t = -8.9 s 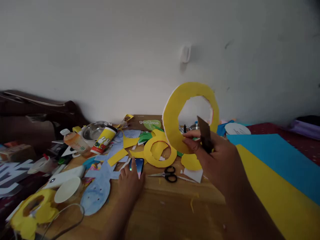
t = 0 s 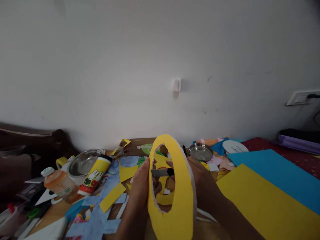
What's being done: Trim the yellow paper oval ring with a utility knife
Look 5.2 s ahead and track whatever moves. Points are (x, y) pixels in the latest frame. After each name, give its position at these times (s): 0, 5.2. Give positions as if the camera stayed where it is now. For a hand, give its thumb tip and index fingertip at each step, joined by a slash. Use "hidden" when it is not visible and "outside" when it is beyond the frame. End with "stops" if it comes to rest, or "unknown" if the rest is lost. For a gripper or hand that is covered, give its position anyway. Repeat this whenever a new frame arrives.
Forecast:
yellow paper oval ring with white backing: (182, 190) (220, 183)
left hand: (152, 156)/(157, 166) (160, 166)/(163, 169)

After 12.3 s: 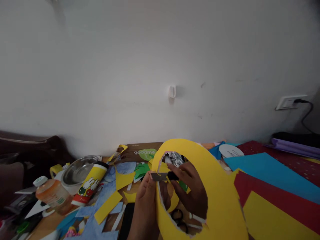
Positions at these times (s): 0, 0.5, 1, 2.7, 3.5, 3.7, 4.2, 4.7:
yellow paper oval ring with white backing: (216, 190) (208, 189) (224, 192) (200, 199) (107, 202) (112, 203) (122, 199) hidden
black-handled utility knife: hidden hidden hidden (204, 172) (159, 203) (159, 199) (163, 195) (161, 195)
left hand: (157, 172)/(161, 179) (158, 171)/(164, 187) (156, 170)/(160, 176) (164, 173)/(168, 181) (144, 168)/(142, 183) (147, 170)/(146, 184) (148, 170)/(147, 177) unknown

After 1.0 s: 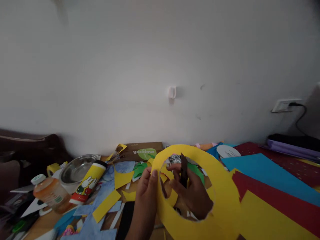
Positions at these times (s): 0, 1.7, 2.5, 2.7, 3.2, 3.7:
yellow paper oval ring with white backing: (221, 190) (198, 196) (107, 199) (112, 200) (122, 197) hidden
black-handled utility knife: hidden (202, 171) (158, 200) (158, 197) (162, 193) (160, 193)
left hand: (156, 169)/(159, 175) (163, 171)/(167, 179) (144, 166)/(142, 181) (147, 168)/(146, 182) (148, 168)/(146, 176) unknown

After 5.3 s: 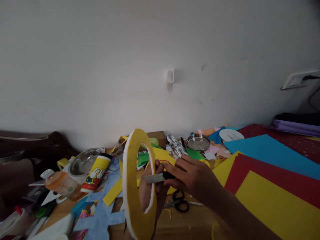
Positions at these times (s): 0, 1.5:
yellow paper oval ring with white backing: (132, 185) (201, 184)
black-handled utility knife: (163, 177) (185, 174)
left hand: (160, 161)/(158, 169) (150, 156)/(155, 167)
right hand: (165, 181)/(162, 165) (168, 174)/(172, 174)

